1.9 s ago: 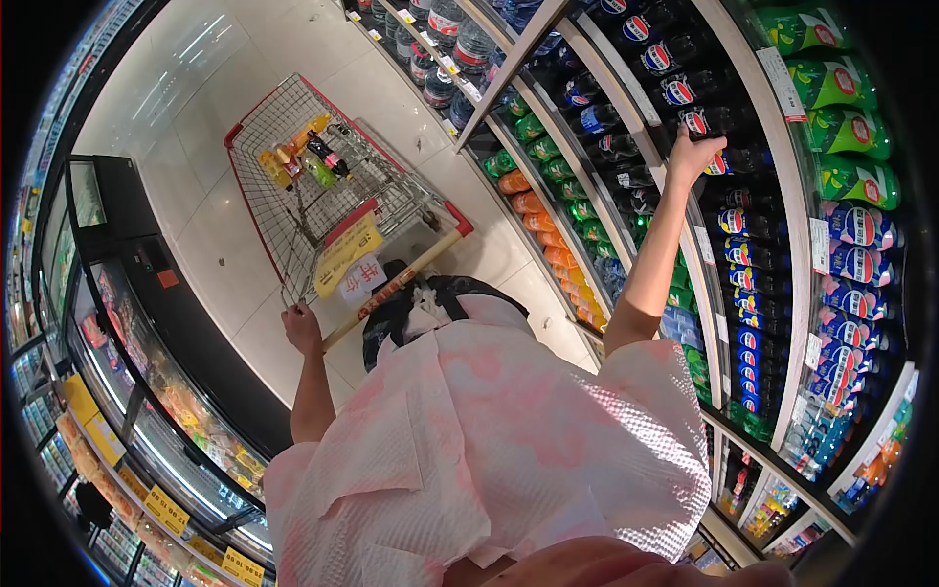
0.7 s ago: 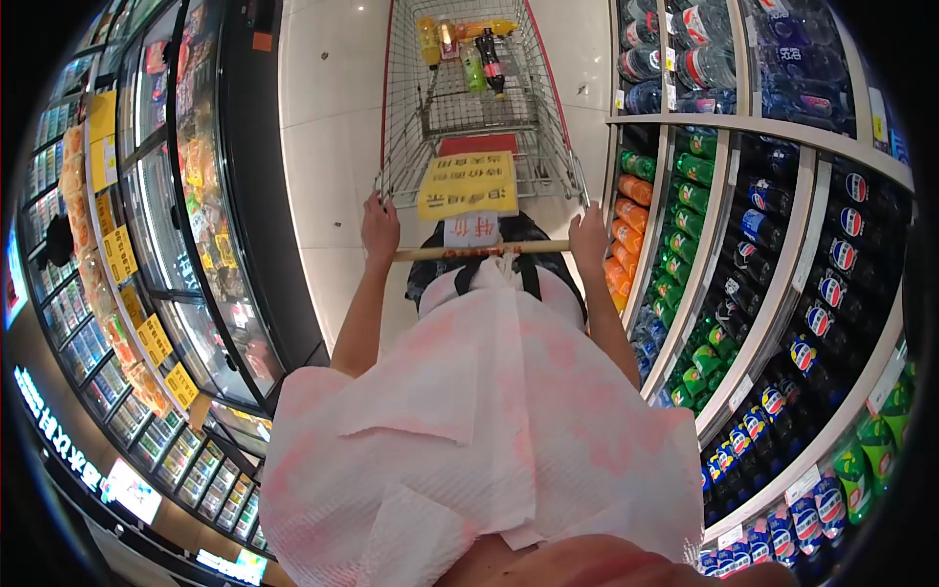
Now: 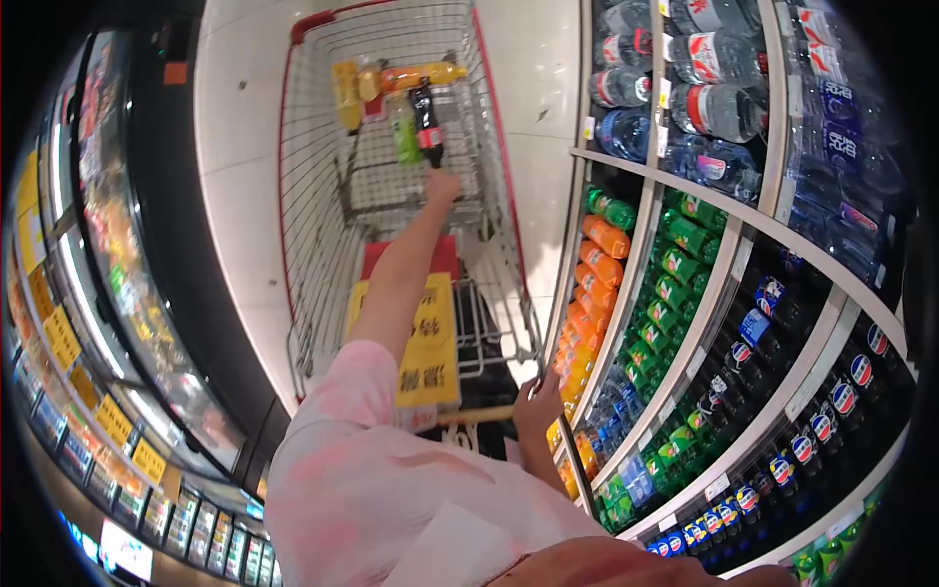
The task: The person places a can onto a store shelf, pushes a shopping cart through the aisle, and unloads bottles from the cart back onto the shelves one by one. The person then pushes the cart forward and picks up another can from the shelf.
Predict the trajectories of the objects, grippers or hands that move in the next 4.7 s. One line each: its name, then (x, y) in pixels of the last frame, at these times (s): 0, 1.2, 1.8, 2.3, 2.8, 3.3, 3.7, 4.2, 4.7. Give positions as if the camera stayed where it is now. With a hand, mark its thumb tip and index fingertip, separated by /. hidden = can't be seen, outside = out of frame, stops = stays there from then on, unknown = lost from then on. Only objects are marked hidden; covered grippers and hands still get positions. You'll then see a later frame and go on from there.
red-trimmed wire shopping cart: (403, 205) (390, 225) stops
cola bottle with red label and yellow cap: (427, 126) outside outside outside outside outside outside stops
left hand: (454, 171)/(434, 170) outside outside/(556, 574) outside outside/(543, 579) outside (585, 586)/outside (569, 568)/(576, 573) (402, 489)/(401, 485)
right hand: (535, 380)/(545, 370) (466, 574)/(483, 549) (495, 586)/(513, 581) outside/(496, 583) (518, 583)/(519, 577) (562, 582)/(569, 584) (587, 580)/(592, 577) (592, 575)/(599, 573) (567, 566)/(570, 566)

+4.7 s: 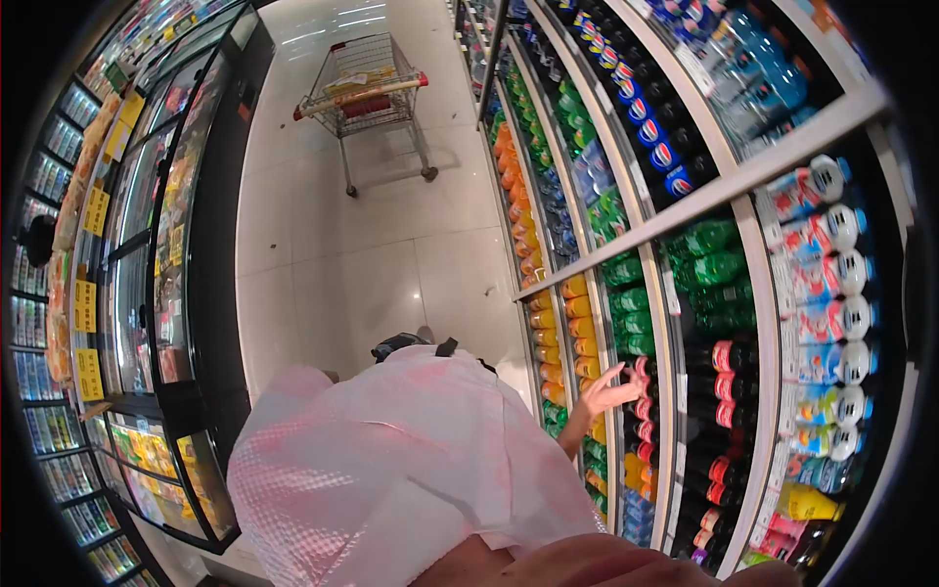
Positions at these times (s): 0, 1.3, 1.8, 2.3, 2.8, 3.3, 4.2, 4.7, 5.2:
red-trimmed wire shopping cart: (364, 91) (364, 91) (370, 119) (368, 138) (364, 141) (356, 131) (351, 144) stops
green juice bottle with yellow cap: (367, 87) (367, 87) (367, 87) (369, 124) (358, 129) (344, 109) (293, 147) (296, 328) (310, 394)
left hand: (345, 376)/(345, 374) (283, 113)/(286, 124) (358, 76)/(356, 82) (375, 132)/(357, 130) (356, 117)/(360, 125) (326, 114)/(337, 120) (230, 151)/(263, 163) (263, 354)/(281, 330) (275, 407)/(302, 393)
right hand: (624, 366)/(632, 370) (391, 80)/(395, 72) (372, 102)/(386, 114) (361, 132)/(364, 136) (362, 140)/(366, 146) (376, 113)/(375, 115) (306, 139)/(319, 122) (289, 330)/(317, 328) (328, 418)/(338, 393)

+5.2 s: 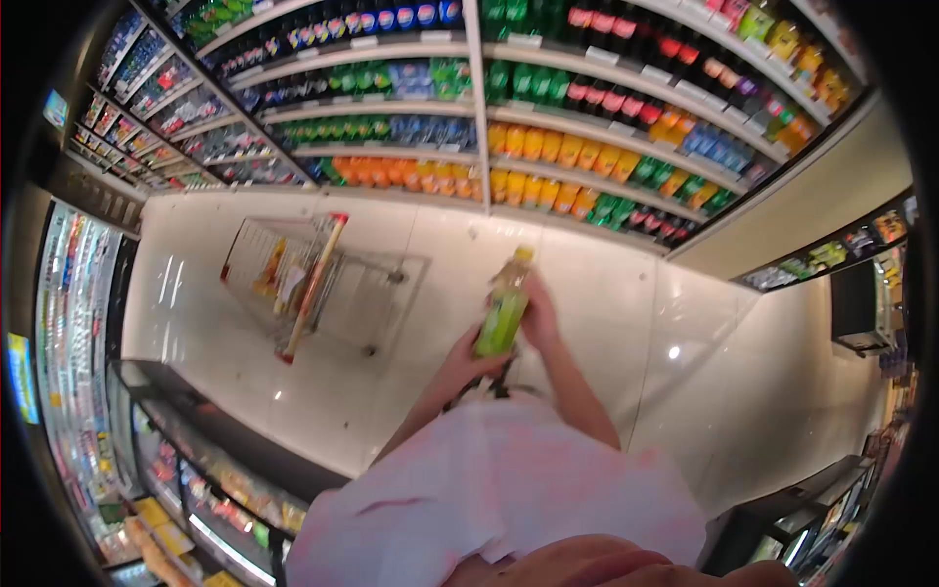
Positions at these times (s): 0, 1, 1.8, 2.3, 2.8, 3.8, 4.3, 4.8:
green juice bottle with yellow cap: (503, 308) (656, 151) (804, 30) (789, 24) (773, 24) hidden hidden hidden
left hand: (505, 357)/(499, 327) (654, 185)/(650, 174) (659, 167)/(657, 174) (581, 302)/(584, 312) (573, 275)/(575, 283) (475, 352)/(475, 347) (420, 374)/(424, 384) (245, 304)/(243, 303)
right hand: (532, 277)/(510, 266) (671, 135)/(667, 131) (796, 28)/(802, 23) (778, 16)/(789, 13) (771, 16)/(785, 14) (508, 199)/(496, 199) (377, 206)/(368, 204) (339, 214)/(348, 220)

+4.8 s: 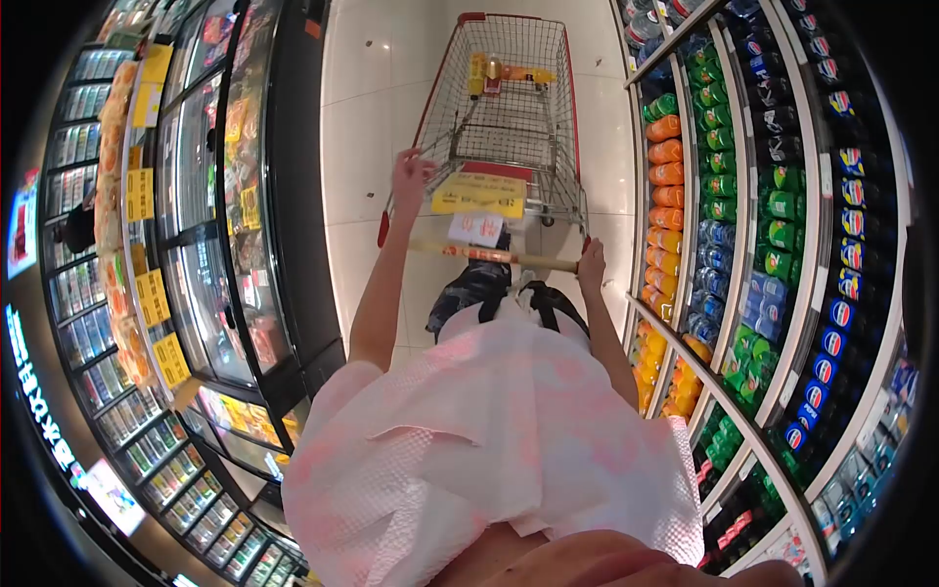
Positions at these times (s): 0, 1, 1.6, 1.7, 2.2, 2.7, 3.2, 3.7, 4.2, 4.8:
red-trimmed wire shopping cart: (496, 144) (503, 140) (505, 136) (505, 143) (498, 125) stops
orange juice bottle with yellow cap: (528, 75) (534, 92) (532, 158) (554, 174) (578, 453) (544, 519) outside outside outside outside
left hand: (420, 161)/(421, 152) (539, 105)/(529, 110) (530, 161)/(533, 169) (543, 191)/(546, 189) (547, 463)/(571, 447) (519, 521)/(532, 511) outside outside outside outside
right hand: (592, 240)/(587, 241) (592, 232)/(585, 248) (599, 235)/(594, 241) (608, 248)/(602, 244) (605, 471)/(607, 453) (549, 542)/(563, 536) outside outside outside outside

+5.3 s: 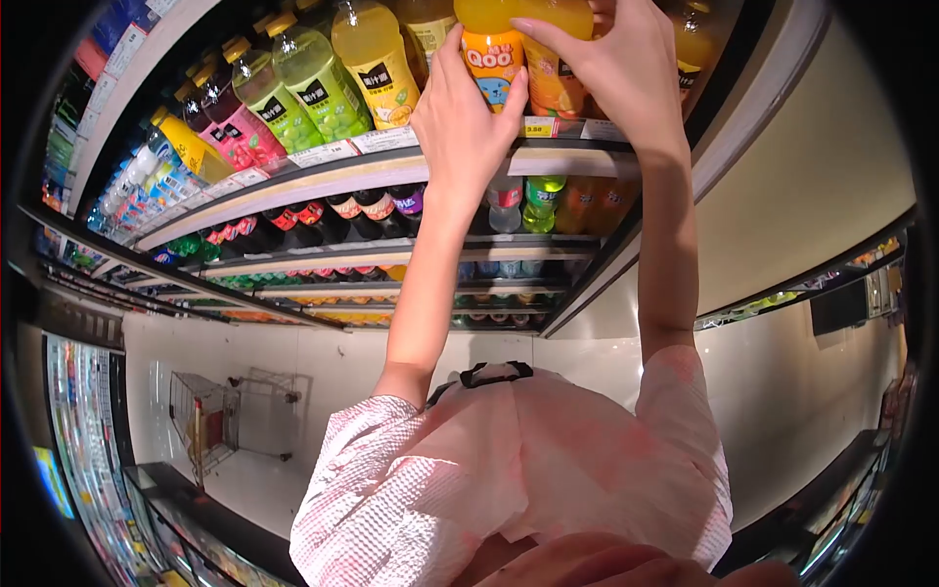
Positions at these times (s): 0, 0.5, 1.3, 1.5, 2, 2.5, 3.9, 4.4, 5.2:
red-trimmed wire shopping cart: (202, 421) (202, 421) (202, 421) (202, 421) (202, 421) (202, 421) (195, 422) (221, 438) (264, 449)
left hand: (524, 77)/(462, 32) (523, 83)/(455, 32) (437, 258)/(418, 233) (390, 391)/(384, 383) (400, 512)/(405, 514) (343, 483)/(349, 484) (202, 462)/(204, 467) (240, 477)/(244, 480) (300, 497)/(300, 499)
right hand: (541, 16)/outside outside (452, 311)/(451, 290) (418, 350)/(413, 335) (327, 401)/(323, 390) (291, 408)/(288, 400) (206, 427)/(208, 423) (236, 434)/(241, 427) (309, 445)/(311, 444)

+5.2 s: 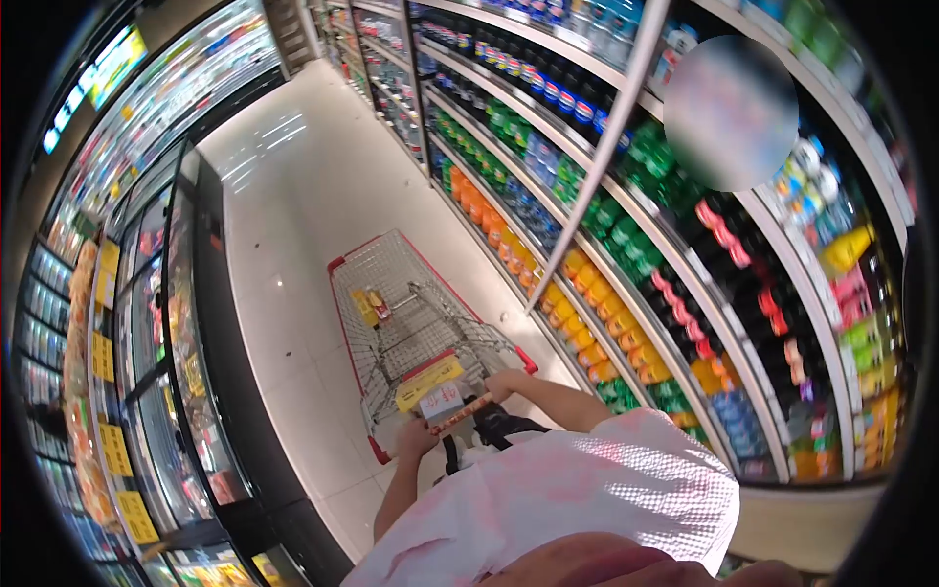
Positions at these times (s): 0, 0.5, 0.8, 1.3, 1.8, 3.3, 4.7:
red-trimmed wire shopping cart: (415, 338) (455, 409) (496, 456) (538, 504) (530, 496) outside outside
yellow juice bottle with dark cap: (365, 308) (365, 308) (365, 308) (365, 308) (466, 451) (728, 542) (735, 543)
left hand: (433, 434)/(424, 432) (477, 501)/(471, 493) (478, 536)/(478, 536) (502, 501)/(487, 498) (482, 467)/(473, 470) (735, 550)/(715, 552) (754, 528)/(765, 504)
right hand: (498, 400)/(493, 398) (536, 461)/(532, 456) (574, 506)/(571, 503) (613, 556)/(612, 547) (618, 572)/(621, 561) (738, 537)/(730, 522) (734, 547)/(711, 560)

